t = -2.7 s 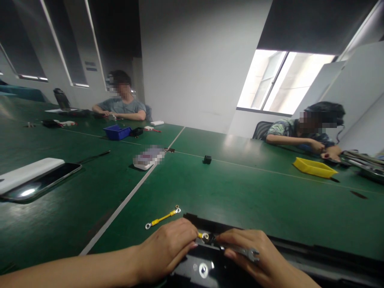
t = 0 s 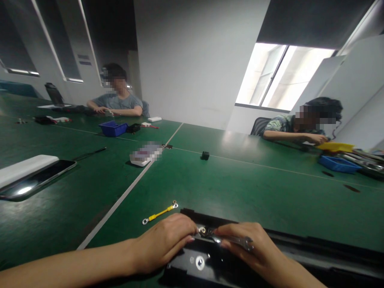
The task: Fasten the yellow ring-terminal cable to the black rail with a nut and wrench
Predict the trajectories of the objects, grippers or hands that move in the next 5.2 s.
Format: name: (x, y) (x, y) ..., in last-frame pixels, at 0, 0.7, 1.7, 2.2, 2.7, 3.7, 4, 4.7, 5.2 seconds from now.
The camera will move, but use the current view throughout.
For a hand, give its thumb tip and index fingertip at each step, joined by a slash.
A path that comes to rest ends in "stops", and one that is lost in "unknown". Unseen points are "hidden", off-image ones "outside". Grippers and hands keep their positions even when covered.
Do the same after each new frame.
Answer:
silver open-end wrench: (233, 239) (234, 247) (234, 249) (233, 246) (232, 251) (233, 241) (234, 237) (232, 234) (231, 232)
right hand: (223, 246)/(216, 239) (219, 253)/(215, 245) (223, 256)/(212, 241) (228, 254)/(217, 236) (220, 257)/(210, 246) (228, 245)/(220, 244) (231, 242)/(222, 240) (232, 241)/(220, 233) (230, 238)/(218, 234)

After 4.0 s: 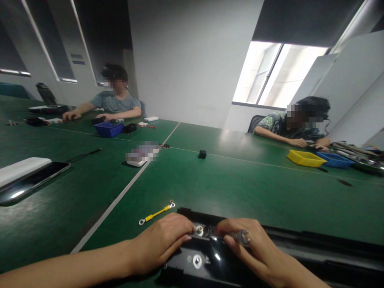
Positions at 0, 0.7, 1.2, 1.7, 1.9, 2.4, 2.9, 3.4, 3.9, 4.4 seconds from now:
silver open-end wrench: (231, 234) (229, 232) (229, 230) (226, 229) (226, 228) (227, 231) (230, 236) (231, 244) stops
right hand: (228, 240)/(219, 239) (229, 239)/(217, 231) (227, 236)/(216, 233) (225, 232)/(214, 236) (225, 232)/(214, 236) (224, 234)/(214, 232) (222, 244)/(215, 237) (220, 249)/(212, 242) (220, 251)/(209, 242) (219, 251)/(207, 241)

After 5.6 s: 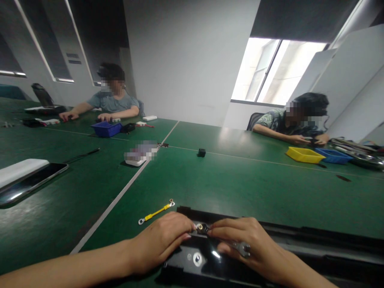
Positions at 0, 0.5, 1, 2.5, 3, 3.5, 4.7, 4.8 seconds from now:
silver open-end wrench: (231, 243) (231, 241) (230, 235) (228, 233) (226, 227) stops
right hand: (219, 251)/(207, 240) (221, 246)/(212, 240) (224, 241)/(213, 236) (221, 236)/(213, 231) (222, 232)/(214, 232) (222, 231)/(213, 229) (221, 235)/(211, 230) (222, 235)/(211, 229)

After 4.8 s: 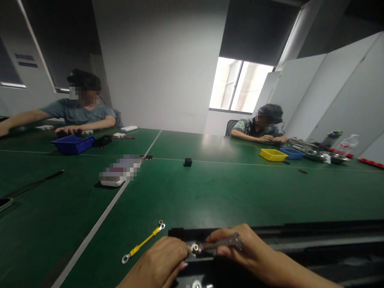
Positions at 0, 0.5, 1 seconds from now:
silver open-end wrench: (221, 243) (225, 253) (227, 258)
right hand: (218, 250)/(207, 246) (217, 266)/(206, 252) (215, 274)/(205, 256)

